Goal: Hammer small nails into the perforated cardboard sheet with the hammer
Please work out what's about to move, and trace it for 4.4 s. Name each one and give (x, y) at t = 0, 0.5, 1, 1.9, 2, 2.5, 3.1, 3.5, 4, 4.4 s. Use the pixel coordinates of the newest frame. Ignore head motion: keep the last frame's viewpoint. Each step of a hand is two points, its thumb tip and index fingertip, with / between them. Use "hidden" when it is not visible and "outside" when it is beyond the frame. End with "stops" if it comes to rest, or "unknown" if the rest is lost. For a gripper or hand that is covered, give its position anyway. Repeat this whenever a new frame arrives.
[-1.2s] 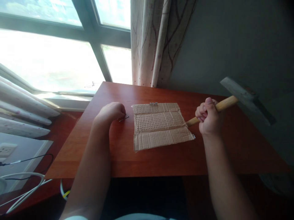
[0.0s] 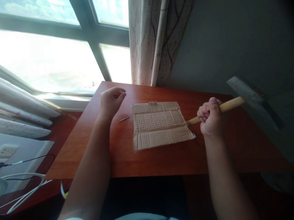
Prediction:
wooden-handled hammer: (232, 105) (231, 105) (232, 106) (233, 106) (233, 106) (230, 104) (176, 96) (167, 89) (165, 90) (164, 95)
small metal nail: (120, 93) (145, 96) (147, 98) (148, 99) stops
left hand: (125, 95)/(126, 93) (146, 97)/(146, 95) (148, 100)/(148, 98) (147, 100)/(149, 99) (147, 100)/(149, 99) (148, 101)/(149, 100) stops
right hand: (211, 97)/(210, 112) (212, 97)/(211, 113) (212, 98)/(211, 113) (218, 97)/(212, 113) (216, 97)/(213, 113) (210, 96)/(210, 111) (171, 100)/(178, 108) (163, 92)/(173, 99) (161, 94)/(172, 101) (161, 97)/(170, 103)

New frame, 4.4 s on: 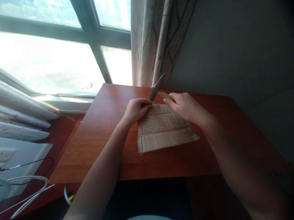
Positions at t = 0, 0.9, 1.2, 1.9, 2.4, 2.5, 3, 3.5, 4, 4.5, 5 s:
wooden-handled hammer: (168, 98) (168, 96) (166, 99) (199, 92) (226, 102) (228, 103) (230, 104) (227, 105) stops
small metal nail: hidden hidden hidden hidden (127, 122) (127, 122) (129, 118) (129, 115) (127, 95) (150, 102) (149, 102)
left hand: (150, 106)/(152, 105) (150, 106)/(151, 105) (150, 106)/(151, 105) (147, 102)/(147, 102) (127, 111)/(128, 111) (128, 116)/(127, 116) (126, 120)/(127, 120) (128, 117)/(128, 117) (133, 95)/(133, 93) (149, 102)/(150, 101) (149, 102)/(149, 101)
right hand: (165, 100)/(174, 106) (165, 99)/(173, 106) (163, 103)/(171, 109) (192, 92)/(196, 101) (213, 100)/(213, 112) (216, 101)/(213, 113) (217, 103)/(215, 116) (215, 104)/(213, 116) (217, 105)/(214, 116) (216, 105)/(214, 116) (214, 106)/(212, 116)

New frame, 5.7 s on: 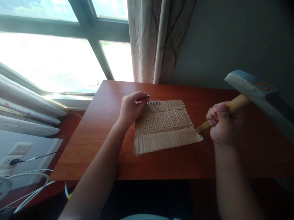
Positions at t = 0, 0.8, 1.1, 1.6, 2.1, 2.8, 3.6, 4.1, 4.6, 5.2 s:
wooden-handled hammer: (237, 104) (234, 104) (220, 102) (175, 92) (163, 89) (165, 87) (163, 95) (164, 94) (162, 98) (172, 90)
small metal nail: (148, 98) (148, 98) (148, 98) (149, 98) (150, 99) (150, 99) (148, 103) stops
left hand: (147, 99)/(148, 98) (148, 100)/(149, 99) (148, 100)/(149, 99) (148, 102)/(150, 100) (149, 101)/(151, 100) (148, 102)/(151, 101) (147, 105)/(150, 104) stops
right hand: (220, 104)/(218, 115) (217, 105)/(216, 114) (206, 104)/(206, 112) (172, 96)/(183, 105) (162, 92)/(171, 98) (163, 92)/(171, 99) (161, 98)/(170, 103) (162, 98)/(169, 103) (161, 100)/(169, 105) (171, 94)/(176, 100)

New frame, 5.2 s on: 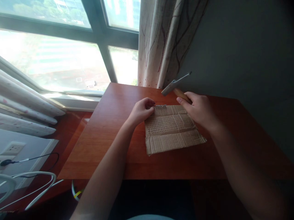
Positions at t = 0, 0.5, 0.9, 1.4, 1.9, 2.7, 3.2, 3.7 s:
wooden-handled hammer: (183, 96) (208, 118) (194, 117) (193, 117) (189, 115) stops
perforated cardboard sheet: (173, 128) (173, 128) (172, 128) (173, 128) (171, 128) (172, 128) (182, 126) (217, 115)
left hand: (153, 110)/(155, 106) (153, 110)/(156, 105) (153, 110)/(156, 106) (153, 109)/(156, 106) (153, 109)/(156, 105) (147, 115)/(147, 115) (165, 121)/(163, 117) (198, 107)/(195, 107)
right hand: (178, 99)/(183, 105) (200, 112)/(200, 106) (190, 115)/(191, 109) (189, 115)/(190, 110) (186, 114)/(185, 112) (184, 131)/(180, 131) (174, 136)/(174, 123) (206, 122)/(206, 114)

